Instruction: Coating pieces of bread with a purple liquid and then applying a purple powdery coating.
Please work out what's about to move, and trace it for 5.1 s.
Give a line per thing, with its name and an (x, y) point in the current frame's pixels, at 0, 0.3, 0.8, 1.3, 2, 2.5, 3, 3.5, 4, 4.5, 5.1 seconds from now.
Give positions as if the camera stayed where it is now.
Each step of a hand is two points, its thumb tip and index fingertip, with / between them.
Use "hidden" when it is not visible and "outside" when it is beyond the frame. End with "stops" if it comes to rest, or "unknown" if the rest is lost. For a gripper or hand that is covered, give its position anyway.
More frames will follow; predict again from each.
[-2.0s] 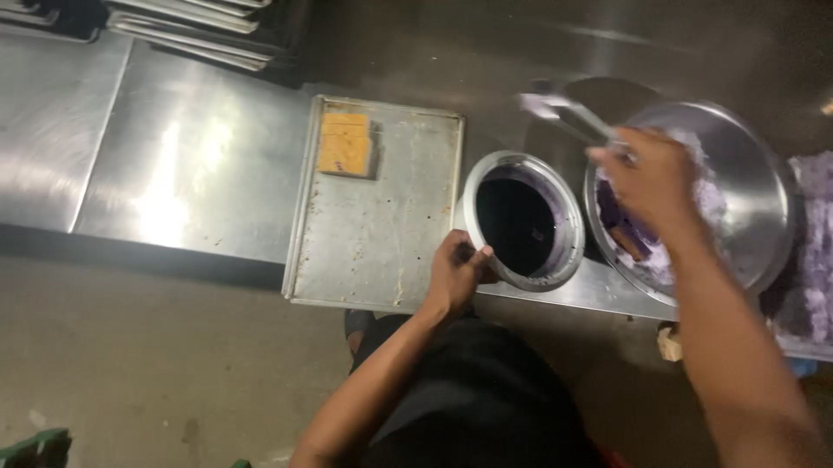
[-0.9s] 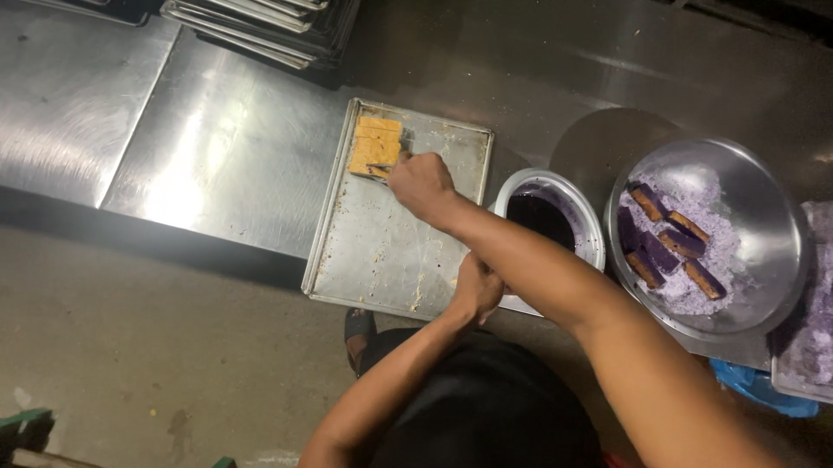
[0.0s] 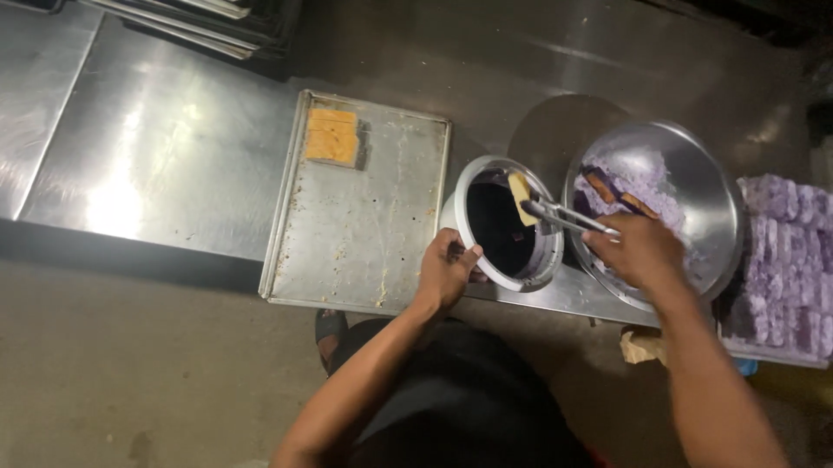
metal tongs: (568, 218) (544, 225) (539, 227) (538, 228) (540, 230) (546, 229) (565, 238) (562, 240) (557, 247) (688, 224) (503, 114)
white round plastic tub: (506, 225) (509, 222) (510, 220) (509, 220) (509, 220) (512, 217) (522, 217) (530, 217) (527, 213) (517, 212) (509, 209)
bread slice: (522, 199) (516, 210) (517, 218) (515, 219) (515, 219) (518, 201) (548, 190) (546, 197) (544, 206) (681, 196) (673, 209)
left hand: (479, 248)/(468, 249) (482, 247)/(474, 247) (482, 248)/(474, 245) (480, 247)/(472, 244) (479, 246)/(472, 243) (477, 243)/(470, 241) (482, 242)/(475, 244) (488, 242)/(481, 238) (490, 239)/(484, 236) (481, 239)/(473, 237) (471, 236)/(462, 235)
right hand: (585, 237)/(595, 227) (557, 241)/(569, 240) (552, 243)/(563, 242) (549, 247)/(561, 243) (552, 249)/(563, 249) (560, 253)/(567, 240) (573, 266)/(588, 253) (570, 274)/(584, 261) (568, 282)/(570, 273) (683, 247)/(699, 252) (516, 145)/(531, 120)

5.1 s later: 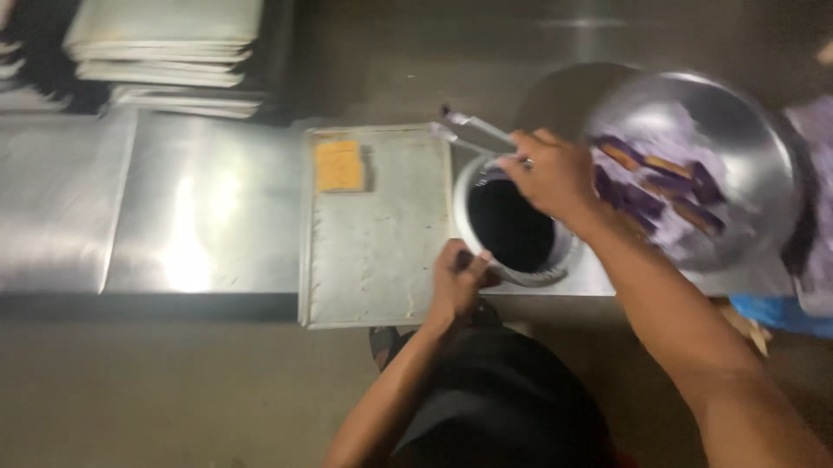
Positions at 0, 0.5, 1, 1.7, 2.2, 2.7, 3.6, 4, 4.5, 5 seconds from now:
metal tongs: (482, 137) (346, 197) (344, 196) (383, 189) (572, 212) (557, 225) (552, 229) (552, 228) (562, 226) (560, 224)
white round plastic tub: (515, 221) (497, 218) (497, 218) (512, 225) stops
bread slice: (340, 183) (340, 183) (327, 201) (340, 188) (532, 200) (528, 216) (526, 223) (518, 212) (522, 189) (520, 186)
left hand: (484, 253)/(476, 254) (471, 260)/(462, 265) (471, 257)/(468, 253) (482, 257)/(474, 262) (485, 257)/(478, 258) (486, 257)/(480, 258) (484, 257)/(479, 257) stops
right hand: (500, 161)/(511, 135) (372, 196)/(370, 190) (368, 195)/(368, 191) (407, 203)/(413, 192) (592, 229)/(604, 216) (571, 242)/(584, 239) (562, 246)/(580, 242) (568, 250)/(580, 243) (574, 249)/(587, 232) (573, 249)/(586, 232)

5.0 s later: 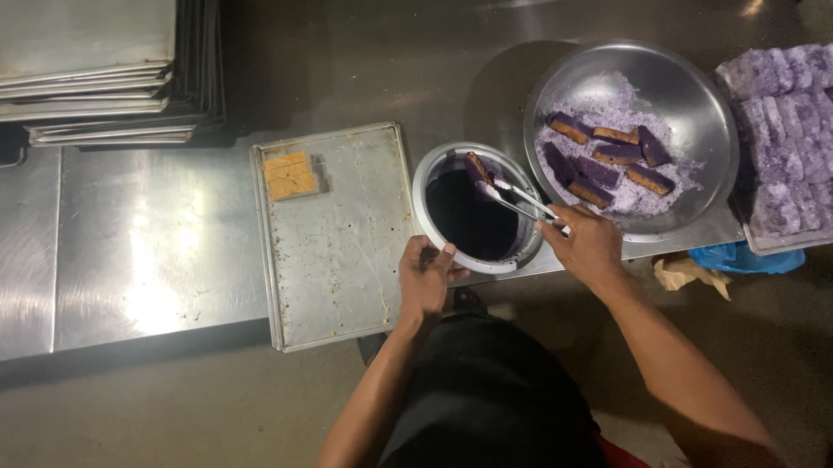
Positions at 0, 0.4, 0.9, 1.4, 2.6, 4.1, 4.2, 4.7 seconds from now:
metal tongs: (523, 203) (519, 204) (516, 218) (680, 207) (303, 199) (512, 215) (505, 219) (507, 226)
white round plastic tub: (478, 208) (475, 208) (477, 209) (475, 207) (461, 218) (467, 225) stops
bread slice: (479, 172) (478, 175) (475, 188) (640, 168) (626, 207) stops
bread slice: (292, 190) (292, 190) (292, 190) (292, 190) (272, 204) (476, 206) (473, 208) (484, 222)
left hand: (449, 244)/(444, 247) (448, 244)/(443, 248) (450, 246)/(443, 249) (446, 246)/(440, 248) (437, 259)/(429, 262) (438, 262)/(433, 263) (438, 261)/(434, 261) (445, 261)/(440, 260)
right hand: (539, 225)/(549, 206) (536, 228)/(547, 208) (534, 237)/(544, 219) (678, 229)/(701, 220) (334, 195)/(330, 189) (527, 234)/(540, 227) (520, 233)/(535, 231) (521, 242)/(534, 239)

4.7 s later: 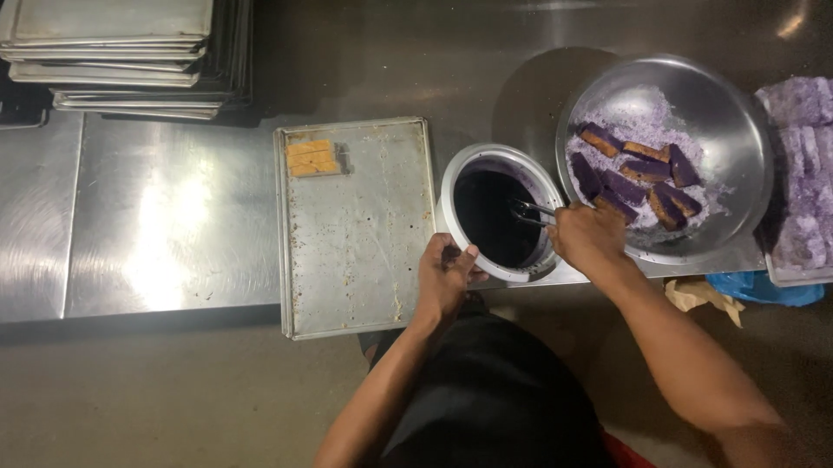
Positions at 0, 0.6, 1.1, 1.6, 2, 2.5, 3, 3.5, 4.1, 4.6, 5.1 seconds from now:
metal tongs: (536, 214) (535, 218) (536, 217) (537, 219) (545, 220) (542, 224) (604, 222) (642, 190) (324, 168) (307, 177) (335, 162)
white round plastic tub: (504, 213) (503, 214) (503, 213) (502, 209) (500, 209) (496, 207) (497, 208) (492, 207) (474, 212) (471, 208) (479, 214)
bread slice: (513, 209) (510, 211) (510, 210) (499, 191) (507, 177) (502, 184) (572, 176) (607, 182) stops
bread slice: (312, 168) (312, 168) (312, 168) (312, 168) (312, 168) (312, 168) (312, 168) (312, 168) (312, 168) (289, 181) (297, 166)
left hand: (473, 247)/(467, 245) (473, 247)/(467, 247) (473, 247)/(466, 246) (471, 243)/(466, 242) (468, 244)/(462, 245) (464, 241)/(459, 241) (463, 241)/(457, 241) (460, 242)/(456, 242) (448, 246)/(441, 246) (445, 242)/(440, 242) (455, 243)/(447, 246)
right hand: (549, 232)/(563, 230) (547, 234)/(560, 233) (550, 235)/(562, 230) (549, 238)/(561, 222) (561, 244)/(569, 228) (557, 250)/(567, 232) (621, 251)/(632, 240) (647, 215)/(659, 202) (351, 177)/(356, 162) (327, 171)/(330, 167) (357, 171)/(372, 168)

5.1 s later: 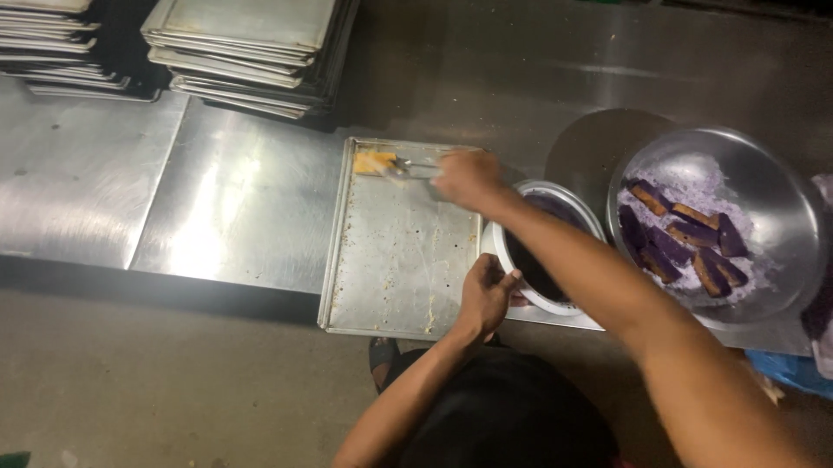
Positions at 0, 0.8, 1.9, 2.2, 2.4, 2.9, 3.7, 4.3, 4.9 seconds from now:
metal tongs: (416, 170) (593, 253) (592, 257) (592, 260) (592, 259) (592, 265) (604, 273) (680, 214) (411, 162)
bread slice: (380, 166) (565, 233) (567, 243) (566, 240) (562, 228) (558, 220) (565, 228) (643, 200) (646, 200)
right hand: (435, 183)/(449, 182) (610, 279)/(623, 277) (601, 279)/(618, 279) (602, 282)/(618, 281) (604, 286)/(618, 277) (602, 291)/(615, 276) (612, 300)/(623, 286) (689, 242)/(713, 232) (432, 172)/(438, 160)

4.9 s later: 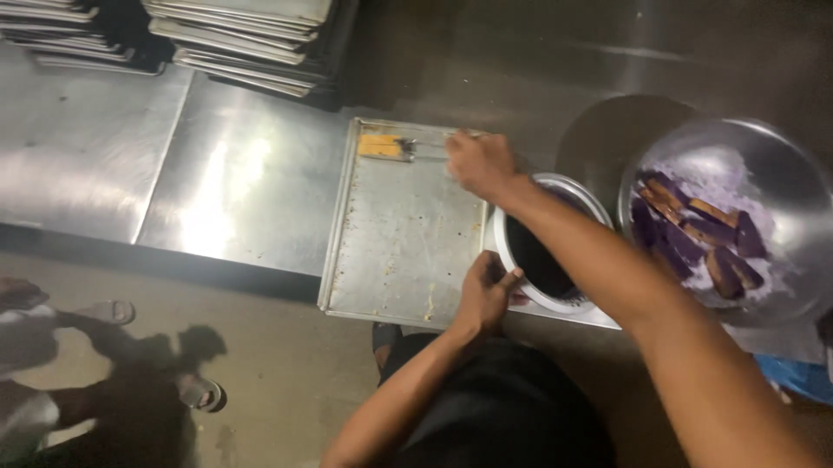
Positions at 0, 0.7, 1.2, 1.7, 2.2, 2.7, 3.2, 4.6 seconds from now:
metal tongs: (427, 151) (411, 153) (602, 193) (600, 246) (592, 246) (598, 255) (609, 259) (609, 269)
white round plastic tub: (553, 242) (561, 241) (562, 248) (564, 237) (567, 236) (566, 238) (567, 234) (576, 243)
bread slice: (379, 149) (387, 148) (548, 151) (574, 219) (573, 227) (575, 224) (589, 213) (596, 218)
left hand: (520, 270)/(508, 271) (525, 267)/(515, 268) (521, 271)/(511, 267) (525, 264)/(518, 262) (528, 264)/(522, 259) (527, 263)/(520, 259) (526, 261)/(518, 260) (538, 266)/(531, 261)
right hand: (448, 163)/(455, 150) (439, 163)/(439, 155) (613, 217)/(629, 197) (609, 267)/(622, 259) (606, 270)/(620, 270) (606, 281)/(622, 269) (614, 286)/(631, 272) (615, 301)/(632, 287)

